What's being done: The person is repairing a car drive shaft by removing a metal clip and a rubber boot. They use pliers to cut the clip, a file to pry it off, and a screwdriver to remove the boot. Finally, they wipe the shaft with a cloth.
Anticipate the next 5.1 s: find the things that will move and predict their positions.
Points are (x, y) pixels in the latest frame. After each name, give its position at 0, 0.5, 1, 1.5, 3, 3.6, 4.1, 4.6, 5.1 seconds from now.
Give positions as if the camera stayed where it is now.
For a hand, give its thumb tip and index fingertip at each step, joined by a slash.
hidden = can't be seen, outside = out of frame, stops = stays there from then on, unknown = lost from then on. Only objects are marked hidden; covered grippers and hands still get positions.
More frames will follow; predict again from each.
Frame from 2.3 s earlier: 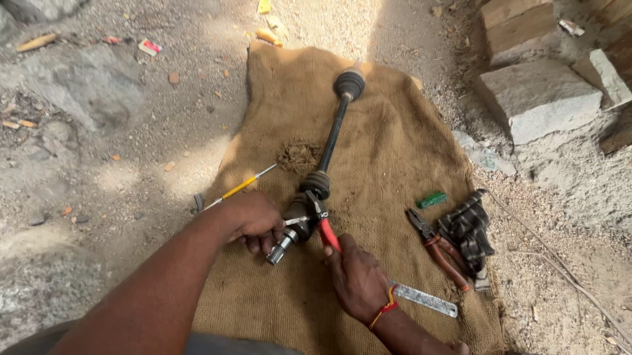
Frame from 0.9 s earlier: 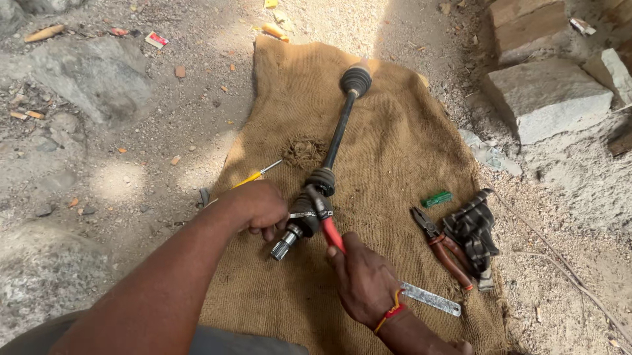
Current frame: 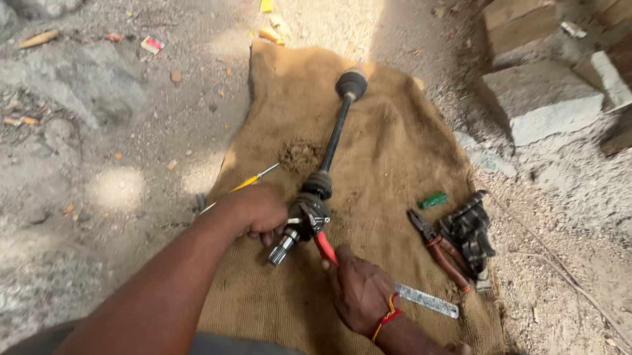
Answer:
red-handled pliers: (321, 237) (322, 233) (388, 220) (385, 228) stops
flat steel ruler: (408, 293) (408, 293) (408, 293) (377, 303) (414, 243) (394, 247) (379, 249) (405, 270) (429, 282)
thin metal band clip: (292, 221) (293, 219) (297, 220) (296, 223) (309, 240) (306, 230) stops
left hand: (279, 222)/(276, 235) (279, 220)/(278, 232) (269, 221)/(267, 226) (290, 218)/(282, 205) (312, 246)/(310, 251) (308, 234)/(311, 242) (310, 234)/(317, 245) stops
right hand: (326, 264)/(339, 264) (327, 262)/(339, 259) (386, 232)/(386, 250) (346, 287)/(352, 271) (343, 237)/(337, 209) (328, 227)/(323, 204) (323, 228)/(320, 207) stops

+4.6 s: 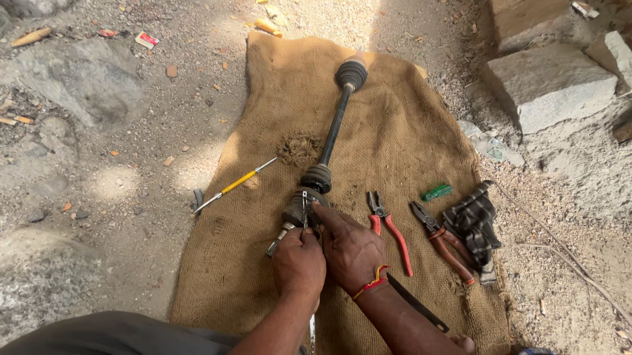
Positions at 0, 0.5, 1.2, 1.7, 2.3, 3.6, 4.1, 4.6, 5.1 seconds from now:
flat steel ruler: (387, 277) (390, 276) (392, 276) (387, 261) (395, 242) (400, 234) (396, 237) (399, 238) (396, 232)
right hand: (324, 229)/(318, 208) (323, 225)/(317, 204) (326, 227)/(321, 206) (326, 223)/(319, 207) (322, 222)/(320, 215) (317, 215)/(322, 209) (317, 220)/(322, 216) (314, 222)/(319, 214) (312, 218)/(316, 211)

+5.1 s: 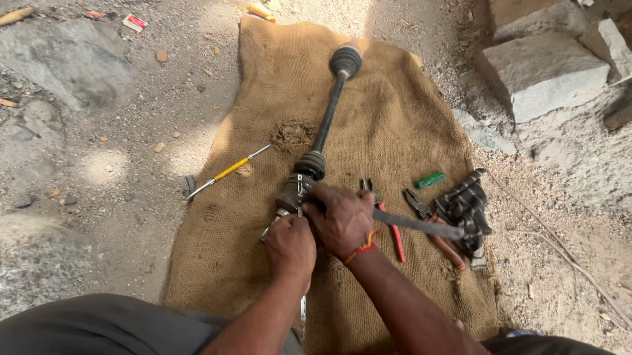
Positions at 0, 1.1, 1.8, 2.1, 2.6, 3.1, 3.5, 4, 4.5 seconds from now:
flat steel ruler: (388, 218) (392, 252) (394, 279) (393, 274) (389, 268) (388, 251) (392, 264) (401, 273) (388, 267)
thin metal band clip: (300, 211) (306, 211) (322, 239) (318, 241) (316, 233) (313, 246) (314, 237) stops
left hand: (299, 221)/(308, 233) (309, 219)/(316, 230) (315, 229)/(322, 228) (307, 229)/(324, 224) (305, 227)/(323, 222) (315, 236)/(325, 235) (306, 223)/(320, 224) (309, 227)/(325, 231) (309, 222)/(318, 227)
right hand: (306, 205)/(310, 198) (324, 206)/(334, 192) (320, 222)/(318, 206) (318, 221)/(315, 209) (313, 215)/(311, 202) (313, 210)/(305, 194) (316, 219)/(312, 206) (325, 226)/(321, 217) (314, 221)/(311, 210)

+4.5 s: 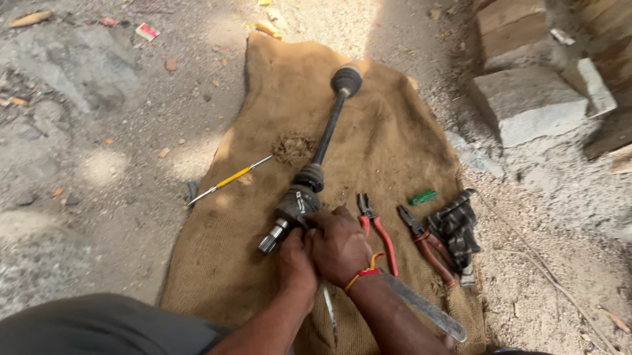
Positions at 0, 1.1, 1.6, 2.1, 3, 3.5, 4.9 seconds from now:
flat steel ruler: (385, 279) (387, 283) (389, 283) (388, 282) (387, 276) (411, 264) (381, 235)
thin metal band clip: (312, 247) (314, 251) (314, 249) (313, 249) (312, 250) (342, 244) (339, 204)
left hand: (309, 232)/(318, 238) (303, 229)/(316, 224) (310, 233)/(320, 230) (298, 231)/(314, 228) (300, 229)/(316, 226) (328, 217)/(341, 222) (328, 172)/(332, 175)
right hand: (315, 231)/(312, 220) (317, 230)/(314, 219) (317, 233)/(314, 222) (314, 230)/(313, 221) (314, 227)/(311, 216) (363, 250)/(375, 233) (359, 242)/(357, 243)

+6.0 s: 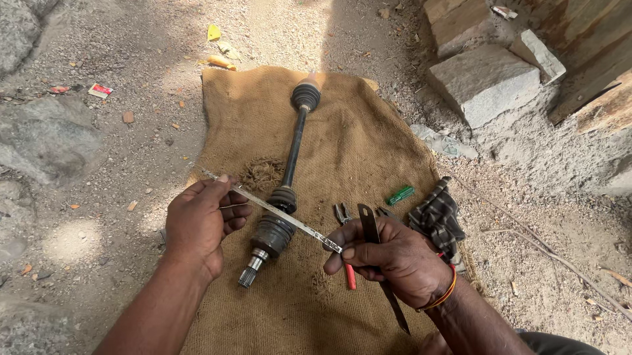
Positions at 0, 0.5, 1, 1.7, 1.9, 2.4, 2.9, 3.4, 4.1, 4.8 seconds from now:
flat steel ruler: (382, 270) (370, 227) (367, 231) (380, 238) (416, 246) (413, 250) (408, 253) (393, 273) (419, 252) (392, 253)
thin metal band clip: (274, 210) (290, 178) (294, 245) (309, 224) (311, 221) (308, 221) (310, 221) (309, 229) (319, 244) (302, 238)
left hand: (225, 182)/(235, 186) (326, 225)/(312, 205) (325, 248)/(322, 246) (315, 225)/(324, 227) (315, 227)/(323, 226) (315, 224)/(321, 220) (314, 224)/(320, 211) (314, 231)/(319, 225) (326, 246)/(328, 248) (309, 224)/(325, 224)
right hand: (345, 253)/(336, 243) (346, 236)/(344, 240) (342, 232)/(344, 231) (352, 217)/(356, 211) (335, 235)/(342, 213) (330, 238)/(336, 214) (326, 237)/(334, 215) (320, 240)/(322, 233) (337, 226)/(343, 210) (343, 224)/(343, 227)

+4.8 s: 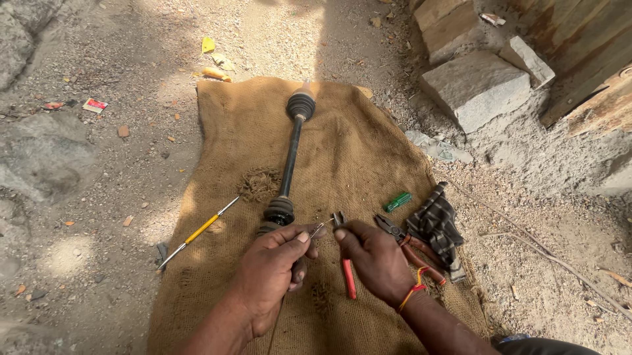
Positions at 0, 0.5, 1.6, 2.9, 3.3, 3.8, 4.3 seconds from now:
red-handled pliers: (346, 256) (346, 256) (346, 256) (348, 238) (326, 244) (311, 250) (309, 250)
flat steel ruler: (390, 262) (374, 225) (393, 263) (401, 298) stops
thin metal band clip: (299, 250) (312, 252) (292, 229) (295, 228) (268, 215) (241, 218) (244, 222)
left hand: (305, 237)/(322, 235) (326, 249)/(336, 246) (295, 235)/(291, 239) (295, 232)/(299, 222) (272, 218)/(277, 203) (275, 219)/(286, 204) (275, 225)/(287, 207)
right hand: (339, 235)/(340, 237) (344, 228)/(346, 233) (338, 247)/(350, 244) (341, 260)/(344, 260) (348, 302)/(333, 286) (338, 317)/(317, 301) (328, 302)/(308, 310)

